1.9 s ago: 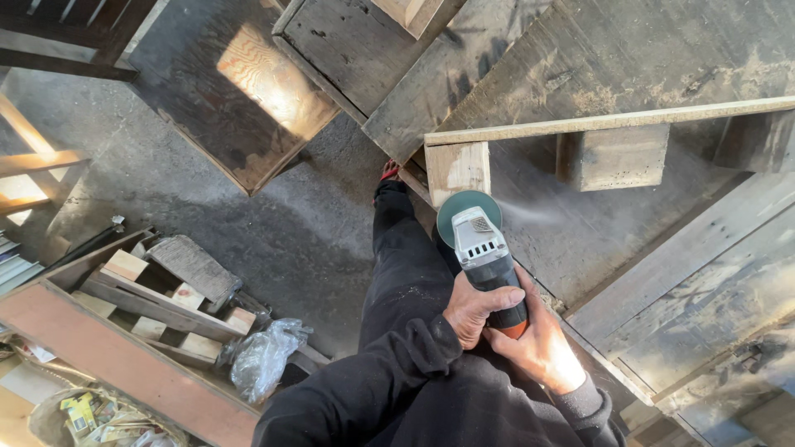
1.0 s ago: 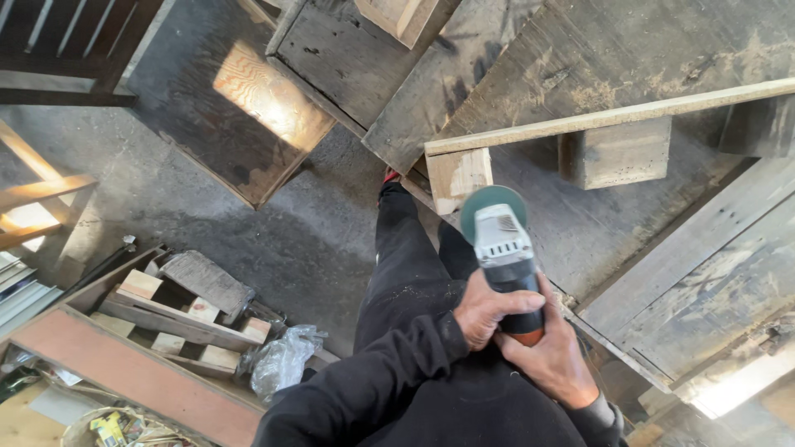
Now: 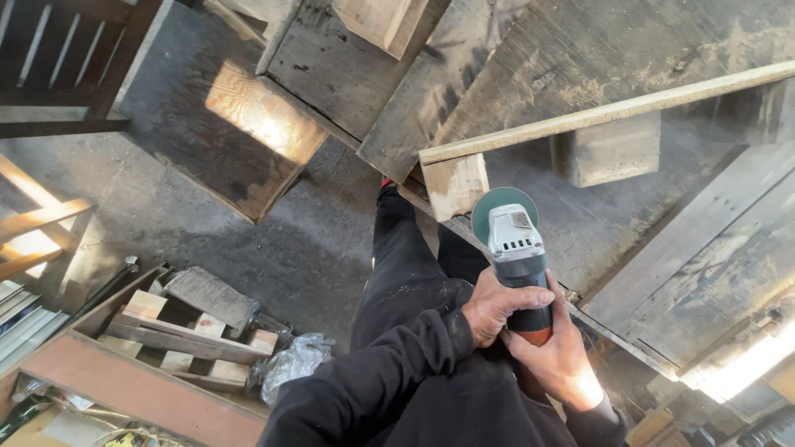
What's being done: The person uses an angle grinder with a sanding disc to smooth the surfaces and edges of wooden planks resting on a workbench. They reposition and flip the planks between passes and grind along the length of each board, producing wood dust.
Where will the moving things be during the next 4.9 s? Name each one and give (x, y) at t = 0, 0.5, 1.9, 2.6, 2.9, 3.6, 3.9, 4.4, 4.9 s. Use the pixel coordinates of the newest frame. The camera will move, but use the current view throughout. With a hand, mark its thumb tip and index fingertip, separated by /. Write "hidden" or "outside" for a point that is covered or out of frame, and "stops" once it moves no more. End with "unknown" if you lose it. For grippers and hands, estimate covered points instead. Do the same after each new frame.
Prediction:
angle grinder with green sanding disc: (519, 267) (464, 247) (499, 228) (537, 230) (542, 239) (483, 247) (470, 225) (517, 210) (616, 193)
left hand: (546, 296)/(543, 275) (494, 270)/(493, 254) (522, 255)/(522, 253) (550, 260)/(560, 221) (554, 264)/(553, 225) (512, 268)/(510, 254) (497, 248)/(498, 233) (541, 231)/(542, 218) (647, 216)/(644, 209)
right hand: (506, 332)/(551, 268) (471, 320)/(497, 245) (486, 305)/(510, 257) unknown

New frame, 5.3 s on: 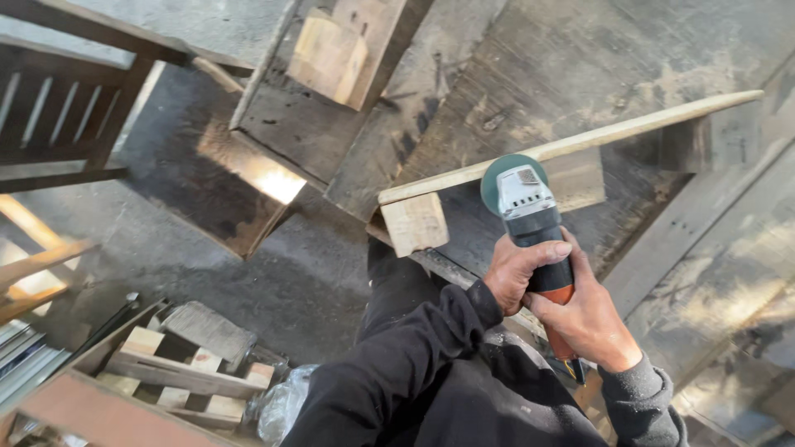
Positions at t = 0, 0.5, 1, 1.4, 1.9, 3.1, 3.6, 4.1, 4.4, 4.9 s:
angle grinder with green sanding disc: (533, 227) (465, 290) (466, 282) (461, 281) (465, 303) (590, 230) (511, 186) (573, 183) (602, 179) (665, 188)
left hand: (560, 247)/(562, 236) (491, 311)/(492, 296) (489, 308)/(491, 296) (482, 310)/(483, 295) (491, 323)/(489, 302) (624, 256)/(624, 245) (543, 214)/(543, 204) (610, 196)/(606, 187) (642, 192)/(636, 185) (705, 206)/(694, 196)
right hand: (531, 297)/(564, 228) (477, 361)/(492, 278) (474, 352)/(498, 283) (470, 352)/(494, 283) (472, 364)/(487, 287) (589, 306)/(616, 246) (497, 214)/(512, 147) (567, 242)/(591, 170) (593, 240)/(617, 171) (657, 252)/(691, 195)

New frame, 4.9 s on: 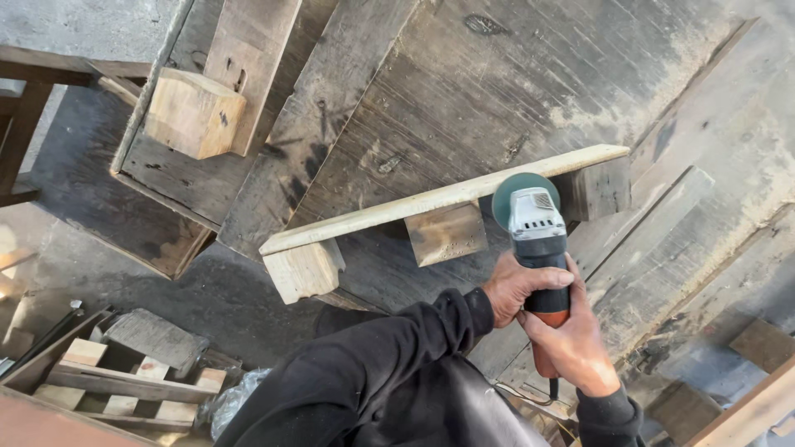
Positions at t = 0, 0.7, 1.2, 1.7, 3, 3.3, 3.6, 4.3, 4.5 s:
angle grinder with green sanding disc: (539, 251) (450, 287) (530, 248) (553, 237) (577, 241) (555, 246) (508, 256) (488, 288) (499, 311)
left hand: (566, 277)/(564, 262) (483, 302)/(479, 291) (562, 271)/(556, 262) (588, 258)/(576, 249) (607, 268)/(599, 260) (582, 270)/(576, 261) (537, 281)/(530, 269) (509, 319)/(508, 309) (525, 336)/(524, 326)
right hand: (526, 316)/(568, 255) (451, 353)/(470, 281) (507, 308)/(536, 263) (534, 297)/(562, 242) (552, 299)/(575, 249) (531, 306)/(557, 251) (497, 320)/(514, 261) (473, 352)/(491, 304) (485, 368)/(508, 311)

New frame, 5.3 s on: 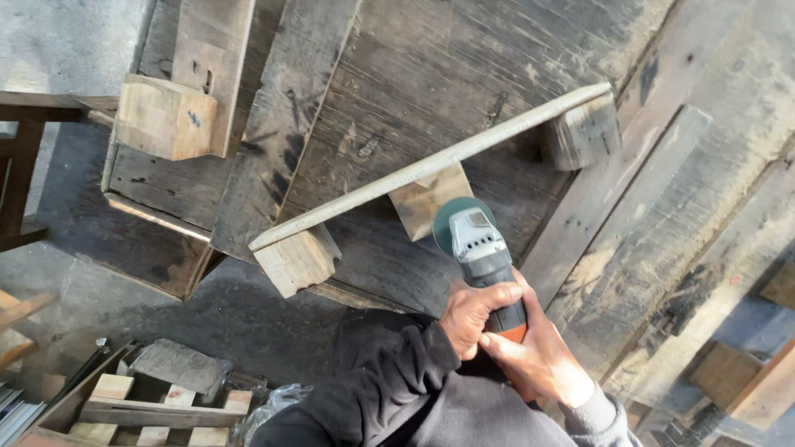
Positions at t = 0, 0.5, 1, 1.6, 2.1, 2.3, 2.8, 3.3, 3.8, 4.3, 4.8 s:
angle grinder with green sanding disc: (487, 268) (474, 237) (450, 244) (436, 252) (437, 243) (435, 248) (474, 261) (443, 270) (439, 275) (431, 266) (451, 277)
left hand: (512, 284)/(514, 276) (501, 259)/(502, 254) (474, 256)/(475, 242) (459, 265)/(462, 248) (460, 265)/(464, 251) (457, 264)/(458, 246) (500, 278)/(498, 263) (470, 286)/(470, 268) (459, 290)/(464, 273) (458, 285)/(461, 270) (475, 298)/(472, 281)
right hand: (482, 331)/(507, 262) (476, 309)/(497, 247) (452, 311)/(477, 235) (441, 318)/(459, 240) (446, 316)/(465, 240) (448, 316)/(462, 236) (474, 328)/(498, 252) (450, 340)/(463, 260) (447, 342)/(457, 263) (444, 337)/(454, 256) (454, 346)/(470, 266)

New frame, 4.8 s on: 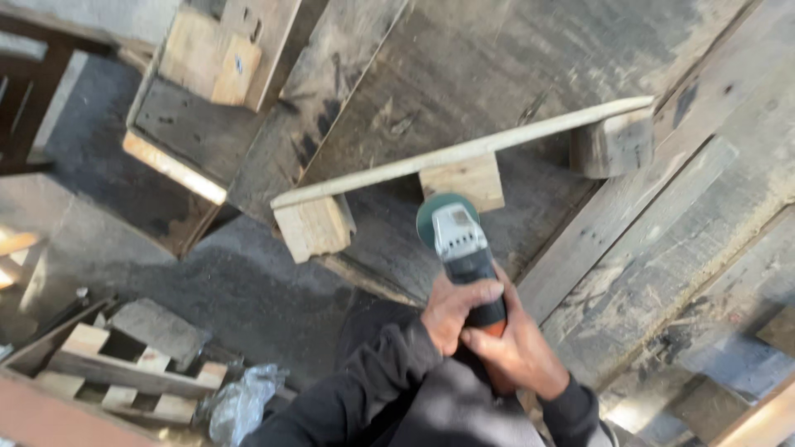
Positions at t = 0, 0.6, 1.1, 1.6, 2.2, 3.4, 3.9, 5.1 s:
angle grinder with green sanding disc: (470, 266) (473, 279) (505, 277) (520, 268) (483, 264) (504, 256) (511, 257) (468, 291)
left hand: (492, 288)/(490, 272) (498, 299)/(496, 281) (530, 302)/(528, 279) (553, 294)/(543, 283) (510, 288)/(512, 280) (529, 280)/(534, 286) (530, 284)/(535, 294) (485, 316)/(490, 311)
right hand: (463, 333)/(489, 259) (473, 341)/(498, 270) (497, 334)/(529, 271) (508, 335)/(532, 274) (477, 334)/(493, 272) (493, 322)/(511, 270) (497, 326)/(512, 283) (458, 365)/(501, 306)

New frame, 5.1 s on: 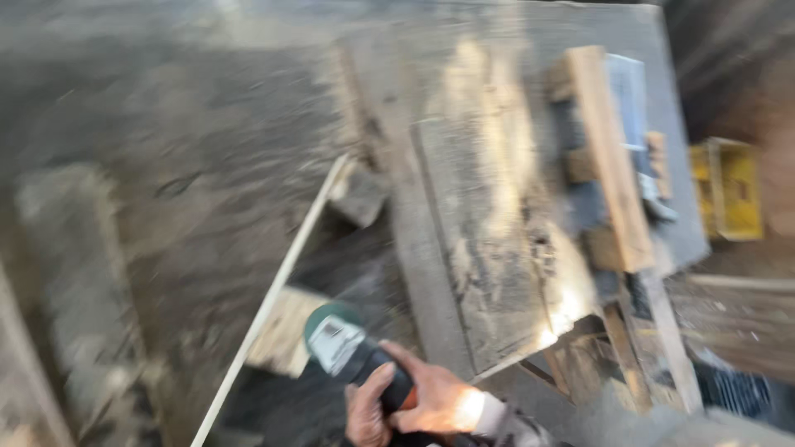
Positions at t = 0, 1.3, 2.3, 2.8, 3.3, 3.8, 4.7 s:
angle grinder with green sanding disc: (360, 363) (389, 227) (405, 189) (395, 200) (399, 200) (399, 196) (424, 221)
left hand: (387, 365)/(393, 353) (411, 215)/(408, 213) (428, 181)/(426, 181) (412, 187)/(409, 185) (417, 189)/(415, 188) (418, 183)/(417, 184) (441, 205)/(439, 204)
right hand: (399, 424)/(391, 345) (421, 275)/(409, 223) (434, 233)/(419, 185) (427, 251)/(416, 204) (431, 255)/(424, 208) (433, 249)/(428, 210) (450, 276)/(448, 227)

